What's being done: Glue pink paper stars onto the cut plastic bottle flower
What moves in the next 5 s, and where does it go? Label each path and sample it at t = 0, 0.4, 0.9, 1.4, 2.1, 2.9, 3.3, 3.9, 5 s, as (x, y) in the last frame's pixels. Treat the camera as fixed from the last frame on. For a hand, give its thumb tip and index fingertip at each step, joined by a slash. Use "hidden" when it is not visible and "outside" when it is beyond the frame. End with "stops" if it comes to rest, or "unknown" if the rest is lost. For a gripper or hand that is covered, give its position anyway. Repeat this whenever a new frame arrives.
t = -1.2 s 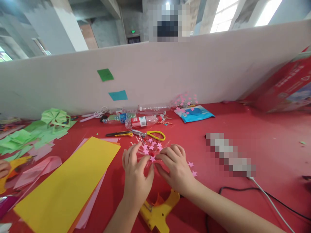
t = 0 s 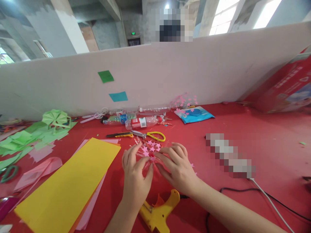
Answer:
pink paper star: hidden hidden hidden hidden hidden hidden hidden (177, 154) (163, 197)
left hand: (148, 162)/(151, 160) (147, 162)/(149, 159) (140, 161)/(146, 158) (142, 159)/(142, 159) (135, 159)/(145, 150) (132, 159)/(142, 154) (139, 158)/(138, 159) (145, 164)/(146, 165) (161, 195)/(163, 203)
right hand: (159, 161)/(154, 155) (159, 160)/(155, 156) (166, 154)/(159, 154) (162, 160)/(155, 157) (151, 173)/(147, 157) (168, 152)/(159, 149) (177, 154)/(168, 156) (177, 155)/(177, 155) (172, 205)/(166, 208)

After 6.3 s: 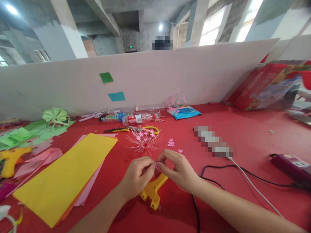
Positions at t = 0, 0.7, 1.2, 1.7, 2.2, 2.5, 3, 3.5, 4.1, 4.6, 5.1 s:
yellow hot glue gun: (153, 190) (148, 192) (162, 166) (163, 163) (163, 164) (163, 165) (162, 164) (162, 166) (154, 189) (156, 193) (156, 193)
pink paper star: (156, 166) (129, 141) (136, 149) (139, 148) (139, 149) (139, 149) (139, 149) (136, 148) (144, 152) (153, 163) (152, 170)
left hand: (155, 163)/(151, 176) (127, 142)/(129, 148) (137, 150)/(136, 159) (137, 149)/(137, 158) (137, 149)/(137, 158) (137, 149)/(137, 158) (137, 149)/(137, 157) (133, 150)/(136, 153) (142, 153)/(141, 161) (150, 163)/(147, 171) (151, 166)/(148, 173)
right hand: (159, 161)/(161, 168) (161, 188)/(150, 183) (155, 172)/(159, 168) (157, 167)/(168, 170) (157, 169)/(168, 171) (157, 169)/(169, 171) (158, 168)/(169, 171) (158, 169)/(168, 171) (165, 194)/(152, 180) (161, 160)/(157, 159) (157, 170)/(155, 174)

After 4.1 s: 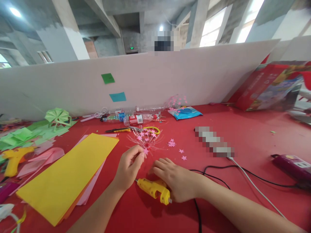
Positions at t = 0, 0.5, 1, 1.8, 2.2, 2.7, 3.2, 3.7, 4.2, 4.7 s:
cut plastic bottle flower: (147, 142) (147, 142) (147, 142) (152, 137) (153, 137) (151, 134) (151, 134) (151, 134) (152, 136) (152, 136)
pink paper star: (145, 151) (154, 163) (154, 170) hidden hidden (156, 146) (157, 149) stops
left hand: (143, 153)/(142, 161) (152, 163)/(148, 170) (153, 166)/(149, 173) (156, 140)/(152, 141) (155, 143)/(155, 142) (154, 145)/(156, 145) (155, 150)/(156, 145) (155, 151)/(158, 145) (155, 151)/(160, 146) (155, 151)/(159, 148)
right hand: (167, 194)/(154, 180) (163, 159)/(158, 159) (158, 170)/(156, 173) (171, 144)/(172, 149) (167, 144)/(167, 149) (163, 146)/(162, 150) stops

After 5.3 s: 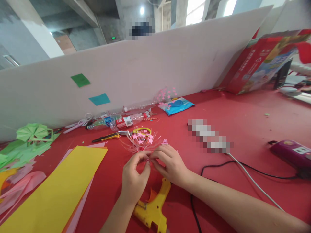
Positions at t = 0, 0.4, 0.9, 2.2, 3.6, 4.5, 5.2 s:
cut plastic bottle flower: (141, 145) (141, 145) (141, 145) (141, 145) (141, 147) (140, 148) (141, 153)
left hand: (147, 161)/(151, 155) (146, 161)/(150, 156) (148, 159)/(149, 155) (144, 155)/(145, 156) (144, 162)/(139, 148) (142, 162)/(142, 149) (128, 147)/(126, 140)
right hand: (153, 158)/(151, 161) (152, 157)/(150, 161) (153, 157)/(150, 160) (154, 158)/(150, 161) (151, 159)/(147, 155) (151, 158)/(147, 160) (155, 155)/(148, 151)

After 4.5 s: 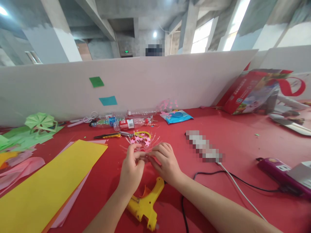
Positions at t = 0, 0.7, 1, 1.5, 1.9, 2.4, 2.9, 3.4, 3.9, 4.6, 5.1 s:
pink paper star: hidden hidden hidden hidden hidden hidden hidden hidden (161, 155) (167, 140) (143, 169)
left hand: (141, 160)/(142, 148) (131, 143)/(129, 137) (130, 143)/(128, 137) (122, 142)/(121, 138) (122, 148)/(124, 144) (118, 149)/(119, 146) (125, 152)/(127, 145) (123, 155)/(124, 153) (124, 155)/(126, 155) (125, 155)/(127, 155) (141, 170)/(141, 175)
right hand: (150, 155)/(146, 157) (153, 154)/(148, 149) (161, 150)/(156, 145) (159, 149)/(157, 144) (159, 151)/(155, 145) (160, 150)/(157, 143) (161, 149)/(157, 144) (164, 147)/(162, 146) (161, 157)/(160, 157) (168, 141)/(166, 147) (147, 166)/(147, 175)

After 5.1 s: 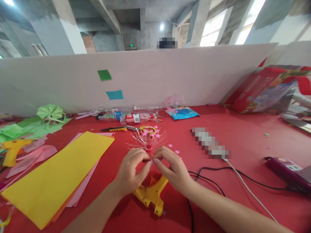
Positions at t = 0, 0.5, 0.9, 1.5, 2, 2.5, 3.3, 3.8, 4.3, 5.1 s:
yellow hot glue gun: (152, 194) (152, 194) (152, 194) (152, 194) (152, 194) (148, 196) (160, 163) stops
pink paper star: (151, 160) (152, 162) (151, 162) (151, 161) (146, 157) (126, 141) (134, 143) (136, 146) stops
left hand: (149, 161)/(150, 165) (150, 161)/(152, 168) (138, 154)/(137, 160) (150, 161)/(149, 172) (144, 156)/(143, 163) (125, 141)/(125, 144) (132, 144)/(134, 147) (135, 146)/(136, 150) stops
right hand: (155, 157)/(155, 165) (156, 162)/(154, 166) (161, 159)/(158, 163) (158, 163)/(153, 161) (157, 165)/(153, 169) (160, 195)/(149, 188) (157, 167)/(158, 166) (155, 169)/(162, 171) (155, 168)/(162, 171) (155, 167)/(165, 172)

